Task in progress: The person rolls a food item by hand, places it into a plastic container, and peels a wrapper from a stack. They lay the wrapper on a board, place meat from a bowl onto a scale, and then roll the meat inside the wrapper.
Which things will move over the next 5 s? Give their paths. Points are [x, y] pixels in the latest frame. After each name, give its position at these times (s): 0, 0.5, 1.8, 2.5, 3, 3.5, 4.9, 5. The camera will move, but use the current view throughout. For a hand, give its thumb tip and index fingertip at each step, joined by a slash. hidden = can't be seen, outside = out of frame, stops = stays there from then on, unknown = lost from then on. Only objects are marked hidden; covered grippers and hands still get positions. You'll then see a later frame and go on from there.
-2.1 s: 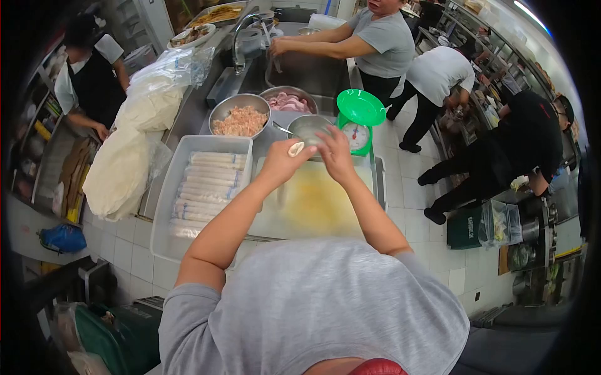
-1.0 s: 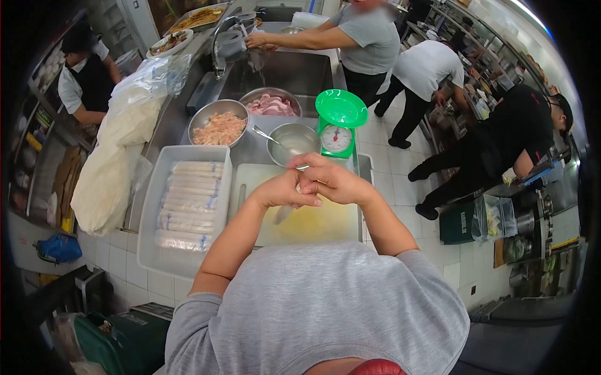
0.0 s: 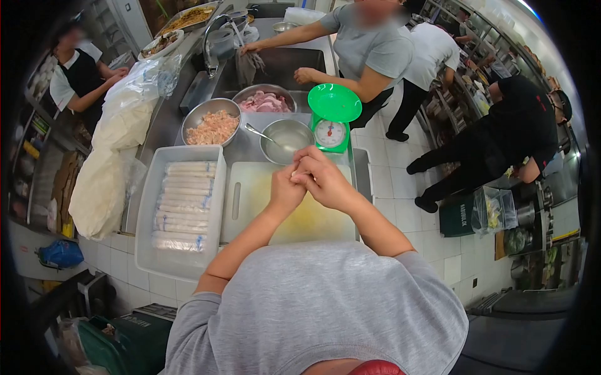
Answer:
white spring roll: [295, 175] [293, 163] [285, 171] [287, 175] [289, 178] [296, 183] [263, 163] [261, 161]
left hand: [309, 173]/[307, 172] [309, 154]/[300, 164] [301, 163]/[295, 169] [308, 176]/[302, 169] [302, 171]/[295, 175] [307, 158]/[303, 166] [278, 153]/[274, 165] [278, 150]/[275, 162]
right hand: [295, 181]/[301, 176] [293, 193]/[294, 161] [306, 172]/[297, 164] [279, 192]/[294, 179] [285, 199]/[295, 171] [287, 190]/[292, 158] [283, 168]/[296, 164] [283, 167]/[295, 163]

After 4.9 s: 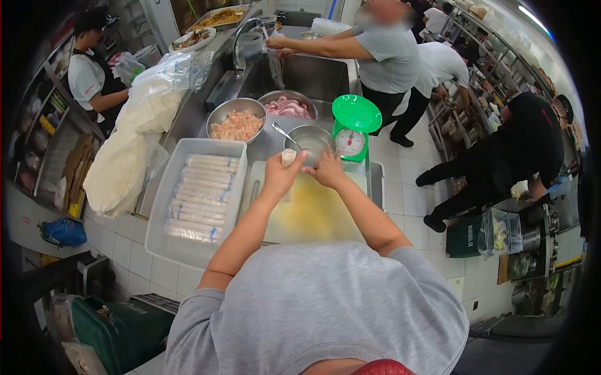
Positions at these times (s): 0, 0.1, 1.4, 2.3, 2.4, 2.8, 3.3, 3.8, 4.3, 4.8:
white spring roll: [288, 160] [287, 159] [307, 153] [300, 197] [299, 201] [308, 203] [302, 196] [319, 172] [319, 169] [327, 182]
left hand: [304, 153]/[298, 163] [305, 150]/[300, 161] [323, 144]/[313, 156] [328, 173]/[320, 178] [334, 178]/[326, 182] [338, 185]/[333, 188] [334, 176]/[327, 178] [333, 175]/[326, 173] [335, 165]/[327, 171] [327, 144]/[330, 152]
right hand: [304, 170]/[316, 168] [304, 169]/[315, 168] [305, 179]/[309, 151] [332, 175]/[316, 164] [325, 180]/[313, 168] [352, 176]/[319, 177] [337, 182]/[331, 167] [331, 176]/[335, 169] [328, 179]/[335, 160] [314, 192]/[311, 179]

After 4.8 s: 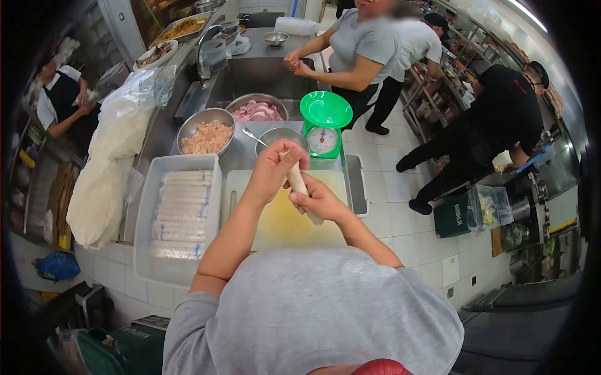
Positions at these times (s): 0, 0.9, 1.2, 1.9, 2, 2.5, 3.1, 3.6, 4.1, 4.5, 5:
white spring roll: [300, 187] [273, 197] [300, 205] [338, 201] [340, 200] [338, 199] [336, 197] [330, 199] [335, 199] [338, 201] [339, 204]
left hand: [293, 149]/[299, 155] [141, 188]/[141, 167] [122, 190]/[116, 175] [87, 182]/[75, 191] [86, 183]/[76, 191] [88, 184]/[74, 193] [77, 209]/[72, 218] [73, 217]/[67, 225] [69, 207]/[66, 213] stops
right hand: [288, 198]/[283, 185] [281, 199]/[281, 185] [310, 204]/[315, 200] [343, 208]/[350, 197] [347, 205]/[353, 195] [344, 209]/[349, 197] [339, 207]/[348, 202] stops

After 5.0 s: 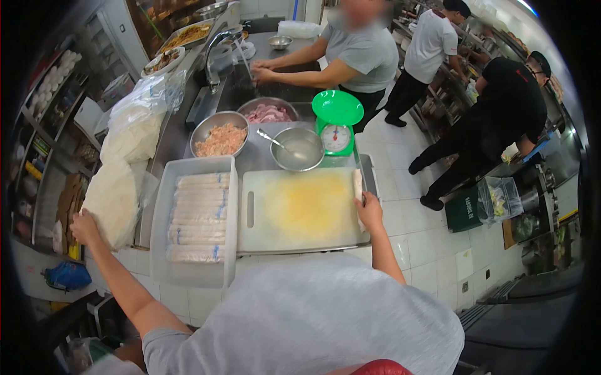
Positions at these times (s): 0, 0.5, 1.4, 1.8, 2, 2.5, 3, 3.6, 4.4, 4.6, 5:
thin round wrapper: [110, 204] [109, 201] [105, 204] [108, 188] [148, 172] [299, 204] [303, 212] [297, 208] [292, 209] [296, 212] [302, 208]
left hand: [83, 209]/[78, 215] [82, 208]/[75, 212] [81, 203]/[71, 209] [89, 177]/[79, 175] [143, 133]/[136, 119] [284, 179]/[271, 169] [304, 167]/[307, 167] [329, 202]/[318, 199] [325, 215]/[321, 211] [318, 210]/[313, 204] [271, 191]/[268, 183]
right hand: [355, 200]/[364, 194] [354, 199]/[363, 194] [354, 199]/[363, 193] [354, 199]/[364, 190] [345, 193]/[354, 180] [352, 191]/[326, 191] [327, 212]/[328, 204] [332, 202]/[328, 200] [330, 204]/[326, 205] [329, 205]/[328, 201] [336, 199]/[340, 187]

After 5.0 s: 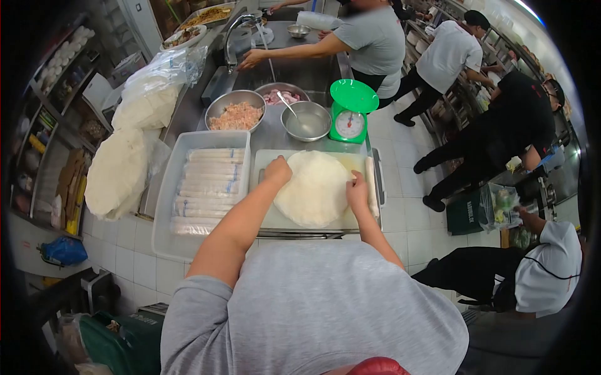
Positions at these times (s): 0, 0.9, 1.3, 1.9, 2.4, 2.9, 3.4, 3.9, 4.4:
left hand: [284, 169]/[281, 162] [315, 186]/[312, 180] stops
right hand: [347, 182]/[352, 171] [321, 182]/[319, 181] [323, 182]/[322, 182] [322, 182]/[320, 183] [321, 182]/[320, 182] [320, 183]/[320, 183] [362, 166]/[373, 160] [356, 173]/[369, 162] [366, 198]/[376, 188]

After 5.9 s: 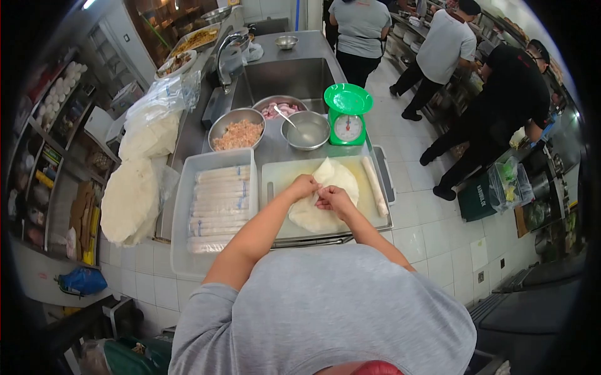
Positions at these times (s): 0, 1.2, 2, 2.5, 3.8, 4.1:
left hand: [322, 185]/[315, 189] [310, 185]/[302, 183] [312, 190]/[301, 183] [318, 184]/[312, 181] [315, 177]/[306, 182] [320, 180]/[312, 180]
right hand: [320, 189]/[321, 194] [325, 190]/[324, 192] [329, 187]/[327, 189] [326, 185]/[332, 185] [331, 182]/[324, 187] [324, 183]/[327, 190]

